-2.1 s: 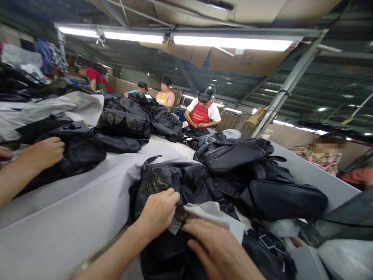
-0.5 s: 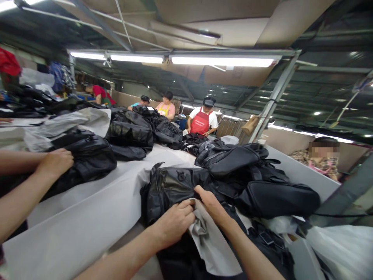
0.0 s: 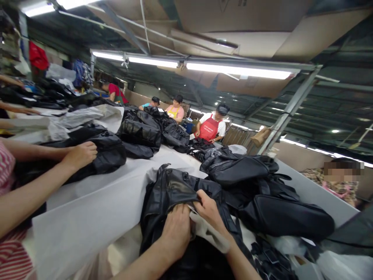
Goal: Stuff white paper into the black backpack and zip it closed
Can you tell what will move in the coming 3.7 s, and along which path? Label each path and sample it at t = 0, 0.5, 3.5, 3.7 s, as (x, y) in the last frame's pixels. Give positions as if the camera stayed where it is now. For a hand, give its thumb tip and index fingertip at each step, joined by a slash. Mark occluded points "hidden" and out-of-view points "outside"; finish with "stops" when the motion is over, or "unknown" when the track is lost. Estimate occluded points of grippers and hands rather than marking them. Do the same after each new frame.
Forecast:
black backpack: (189, 222) (196, 212) (196, 212) (199, 214)
white stuffing paper: (204, 229) (195, 207) hidden hidden
left hand: (186, 220)/(191, 209) (192, 212)/(198, 204) (188, 226)/(193, 215) (185, 233)/(190, 228)
right hand: (195, 200)/(197, 203) (202, 203)/(202, 202) (204, 214)/(200, 208) (207, 212)/(205, 207)

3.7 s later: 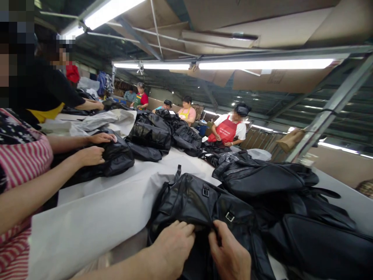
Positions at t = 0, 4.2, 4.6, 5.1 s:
black backpack: (205, 232) (200, 227) (200, 234) (195, 251)
left hand: (187, 253)/(194, 247) (165, 220)/(181, 210) (167, 221)/(181, 216) (176, 212)/(190, 211)
right hand: (215, 231)/(213, 223) (175, 228)/(171, 218) (173, 234)/(171, 225) outside/(175, 278)

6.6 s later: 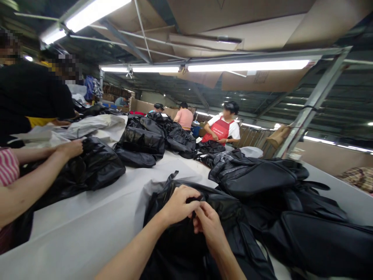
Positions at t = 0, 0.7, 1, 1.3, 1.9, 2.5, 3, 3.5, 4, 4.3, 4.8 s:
black backpack: (201, 236) (206, 244) (209, 243) (210, 242) (210, 241) (207, 240) (203, 238) (197, 233) (192, 237) (190, 236) (188, 237)
left hand: (194, 201)/(201, 204) (196, 237)/(202, 247) (183, 213)/(194, 211) (190, 210)/(199, 204) (195, 210)/(196, 209) (196, 210)/(194, 207) (195, 212)/(192, 210) (190, 213)/(193, 212) (192, 219)/(194, 210) (191, 221)/(192, 207) (188, 219)/(191, 207)
right hand: (193, 203)/(192, 211) (195, 226)/(190, 227) (197, 229)/(193, 224) (197, 229)/(193, 223) (197, 228)/(194, 221) (201, 222)/(198, 218) (200, 220)/(199, 219) (195, 213)/(196, 210) (196, 201)/(199, 204) (193, 205)/(197, 214) (188, 208)/(196, 216)

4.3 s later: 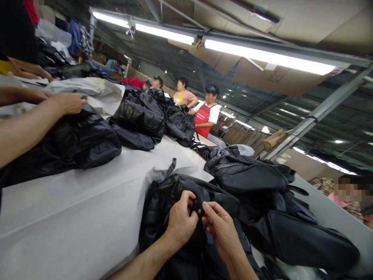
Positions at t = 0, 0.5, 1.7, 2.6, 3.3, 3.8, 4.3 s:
black backpack: (194, 232) (192, 232) (186, 204) (186, 206) (200, 253) (204, 273) outside
left hand: (193, 214)/(196, 201) (190, 212)/(195, 201) (187, 218)/(193, 209) (187, 220)/(192, 210) (190, 206)/(193, 196) (186, 199)/(190, 189) (187, 195)/(190, 185)
right hand: (203, 203)/(203, 210) (198, 206)/(201, 212) (192, 199)/(196, 202) (197, 202)/(201, 208) (254, 209)/(246, 209) outside outside

